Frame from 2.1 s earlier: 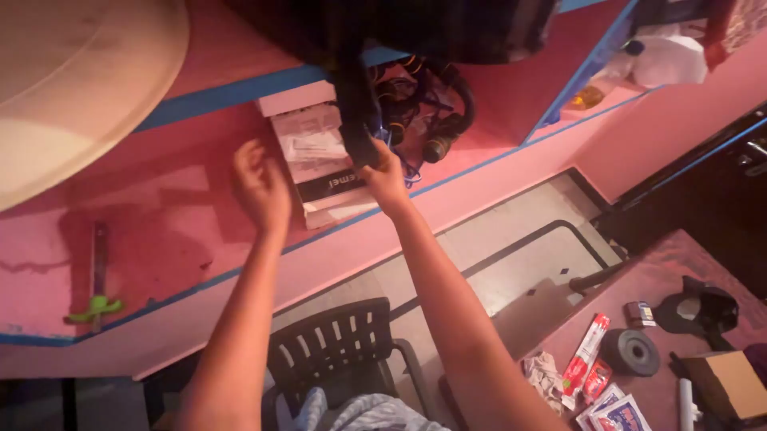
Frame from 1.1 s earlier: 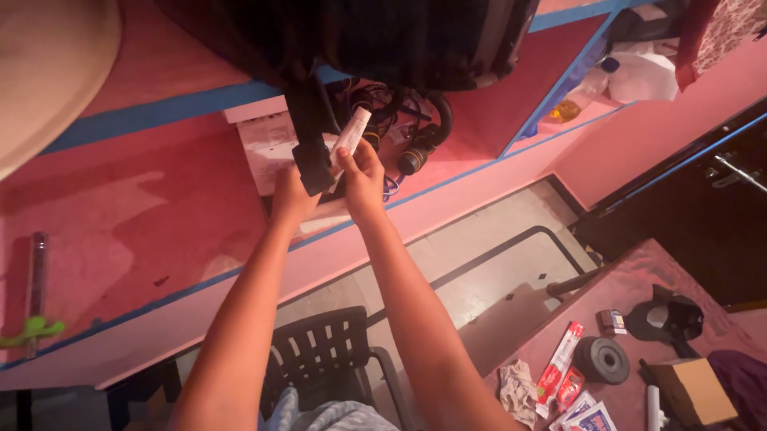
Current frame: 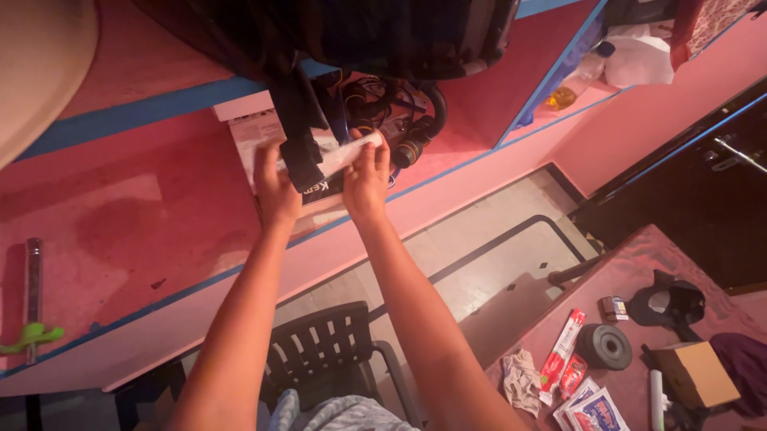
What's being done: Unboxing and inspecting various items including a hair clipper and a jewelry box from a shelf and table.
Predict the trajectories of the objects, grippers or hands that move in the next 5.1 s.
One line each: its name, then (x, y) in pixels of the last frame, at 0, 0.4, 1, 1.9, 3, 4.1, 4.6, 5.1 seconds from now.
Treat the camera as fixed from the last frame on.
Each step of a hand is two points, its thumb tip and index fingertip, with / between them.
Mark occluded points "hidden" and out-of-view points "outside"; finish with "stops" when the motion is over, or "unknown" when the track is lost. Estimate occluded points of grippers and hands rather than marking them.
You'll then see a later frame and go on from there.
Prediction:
small white tube: (344, 154) (328, 163) (327, 161) (341, 151) stops
left hand: (308, 158)/(299, 141) (334, 174)/(320, 157) (301, 152)/(288, 133) (299, 156)/(294, 141) (302, 158)/(303, 148) (296, 158)/(297, 149) (294, 154)/(269, 128) (295, 153)/(265, 125)
right hand: (371, 145)/(373, 133) (351, 146)/(345, 145) (342, 163)/(354, 138) (358, 145)/(374, 131) (362, 146)/(381, 132) stops

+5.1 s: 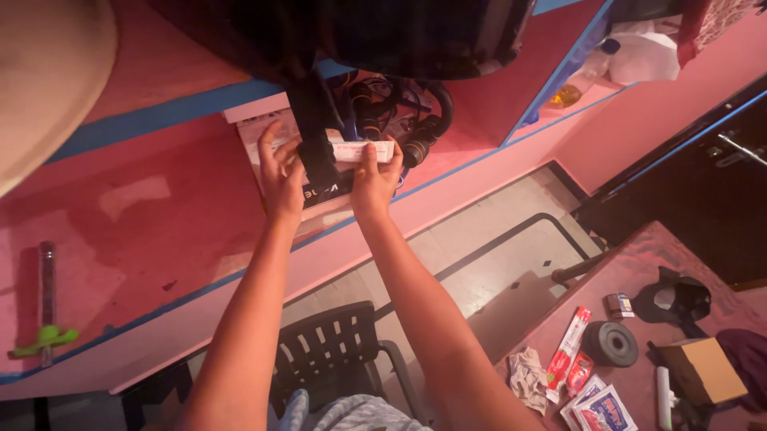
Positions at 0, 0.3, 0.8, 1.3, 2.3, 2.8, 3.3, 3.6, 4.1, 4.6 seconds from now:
small white tube: (354, 152) (357, 150) (359, 149) (361, 147) (446, 185) (505, 225) (556, 273) (583, 292) (585, 330) (584, 371)
left hand: (307, 151)/(277, 124) (311, 154)/(287, 127) (311, 148)/(309, 140) (316, 149)/(314, 137) (416, 181)/(414, 174) (491, 224)/(488, 216) (547, 277)/(544, 264) (563, 307)/(558, 294) (562, 343)/(569, 335) (564, 383)/(573, 374)
right hand: (372, 146)/(387, 135) (376, 146)/(390, 135) (372, 145)/(388, 133) (377, 143)/(391, 133) (491, 198)/(489, 191) (548, 251)/(549, 242) (589, 288)/(598, 288) (586, 301)/(591, 294) (574, 336)/(574, 328) (576, 379)/(579, 374)

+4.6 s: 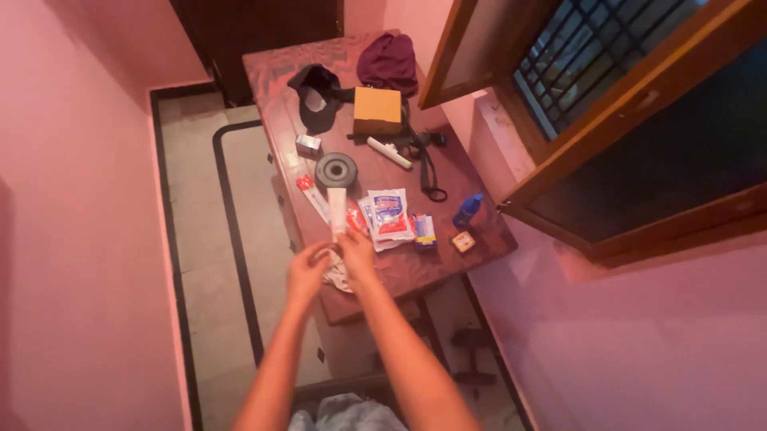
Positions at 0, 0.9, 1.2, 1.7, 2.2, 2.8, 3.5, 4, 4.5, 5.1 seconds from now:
small white tube: (338, 213) (383, 175) (355, 150) stops
left hand: (329, 253)/(327, 239) (329, 240)/(329, 229) (330, 232)/(330, 221) (309, 216)/(307, 205) (290, 228)/(287, 218) (220, 243)/(215, 231) (83, 321)/(73, 305) outside outside outside
right hand: (336, 233)/(335, 224) (395, 188)/(404, 178) (373, 207)/(376, 193) (337, 201)/(342, 187) (295, 209)/(299, 199) (230, 222)/(229, 215) (100, 301)/(94, 287) outside outside outside

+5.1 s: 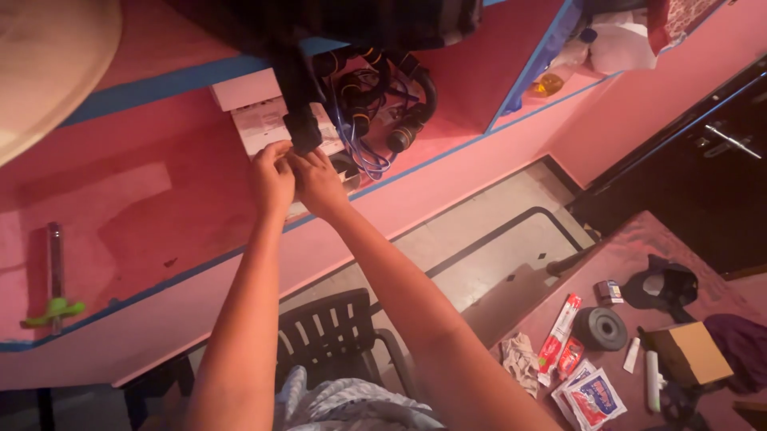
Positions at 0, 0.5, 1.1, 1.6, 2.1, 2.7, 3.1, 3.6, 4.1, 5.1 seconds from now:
Kemei hair clipper box: (294, 146) (294, 146) (294, 146) (294, 146) (294, 146) (294, 146) (294, 146) (257, 150) (284, 136) (296, 146)
white jewelry box base with bangles: (247, 92) (247, 92) hidden hidden (256, 79) (226, 109) (205, 155) (175, 181) (206, 176) (199, 171)
white jewelry box lid: (244, 84) (244, 84) hidden hidden (255, 74) (223, 96) (198, 145) (169, 172) (203, 168) (198, 163)
left hand: (283, 159)/(287, 143) (282, 157)/(280, 129) (289, 152)/(282, 134) (290, 146)/(283, 133) (290, 149)/(281, 124) (277, 161)/(274, 138) (224, 196)/(226, 181) (169, 196)/(179, 183) (193, 187)/(202, 170) (190, 181)/(203, 163)
right hand: (293, 174)/(285, 156) (298, 166)/(289, 149) (254, 101)/(256, 89) (231, 102)/(239, 75) (263, 100)/(260, 82) (282, 137)/(283, 99) (281, 159)/(252, 127) (281, 154)/(265, 145) (261, 162)/(262, 152) (218, 205)/(256, 152)

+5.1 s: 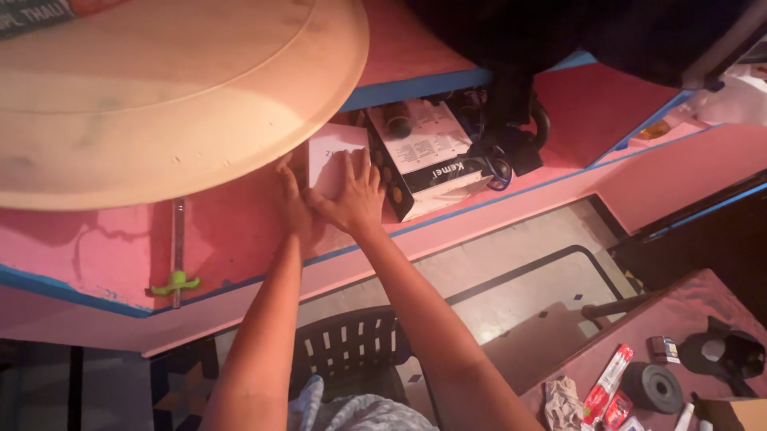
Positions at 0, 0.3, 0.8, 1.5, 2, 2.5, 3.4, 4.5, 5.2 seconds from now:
white jewelry box base with bangles: (336, 165) (337, 166) (331, 165) (339, 165) (356, 161) (442, 193) (493, 238) (504, 245) (509, 246)
white jewelry box lid: (338, 157) (341, 158) (336, 156) (345, 155) (367, 152) (458, 187) (593, 218) (581, 252) (589, 264)
red and gold pouch with small round case: hidden hidden hidden hidden hidden hidden (497, 219) (509, 228) (515, 229)
left hand: (283, 167)/(294, 152) (304, 173)/(297, 158) (309, 169)/(316, 156) (322, 174)/(329, 162) (333, 173)/(366, 158) (430, 201)/(444, 186) (461, 228)/(499, 226) (481, 245)/(494, 224) (486, 243)/(495, 225)
right hand: (305, 195)/(347, 150) (318, 196)/(346, 154) (332, 182)/(348, 151) (334, 171)/(359, 143) (367, 182)/(386, 139) (449, 207)/(466, 161) (593, 226)/(591, 199) (614, 258)/(577, 236) (628, 278)/(585, 250)

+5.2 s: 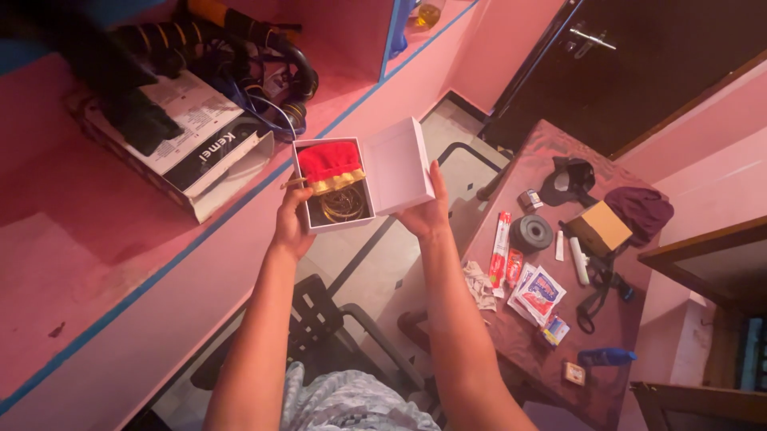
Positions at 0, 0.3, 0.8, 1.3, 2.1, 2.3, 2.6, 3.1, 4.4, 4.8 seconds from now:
white jewelry box base with bangles: (333, 183) (323, 183) (314, 179) (323, 172) (321, 171) (314, 171) (315, 169) (357, 168) (363, 174) (367, 173)
white jewelry box lid: (398, 166) (387, 149) (358, 100) (348, 93) (352, 43) (329, 46) (335, 36) (340, 44) stops
red and gold pouch with small round case: (330, 165) (319, 163) (312, 162) (323, 154) (321, 153) (313, 153) (314, 150) (348, 139) (420, 105) (406, 132)
left hand: (307, 191)/(314, 169) (296, 187)/(305, 165) (286, 179)/(301, 168) (299, 173)/(301, 148) (298, 174)/(300, 156) (290, 173)/(287, 145) (291, 170)/(283, 141) (336, 169)/(326, 136) (343, 189)/(326, 143) (349, 187)/(326, 141)
right hand: (436, 162)/(398, 155) (423, 151)/(395, 145) (384, 95)/(383, 84) (372, 97)/(374, 82) (374, 66)/(357, 36) (348, 61)/(338, 34) (344, 65)/(335, 49) (346, 164)/(327, 146) (432, 115)/(426, 114) (411, 147)/(417, 150)

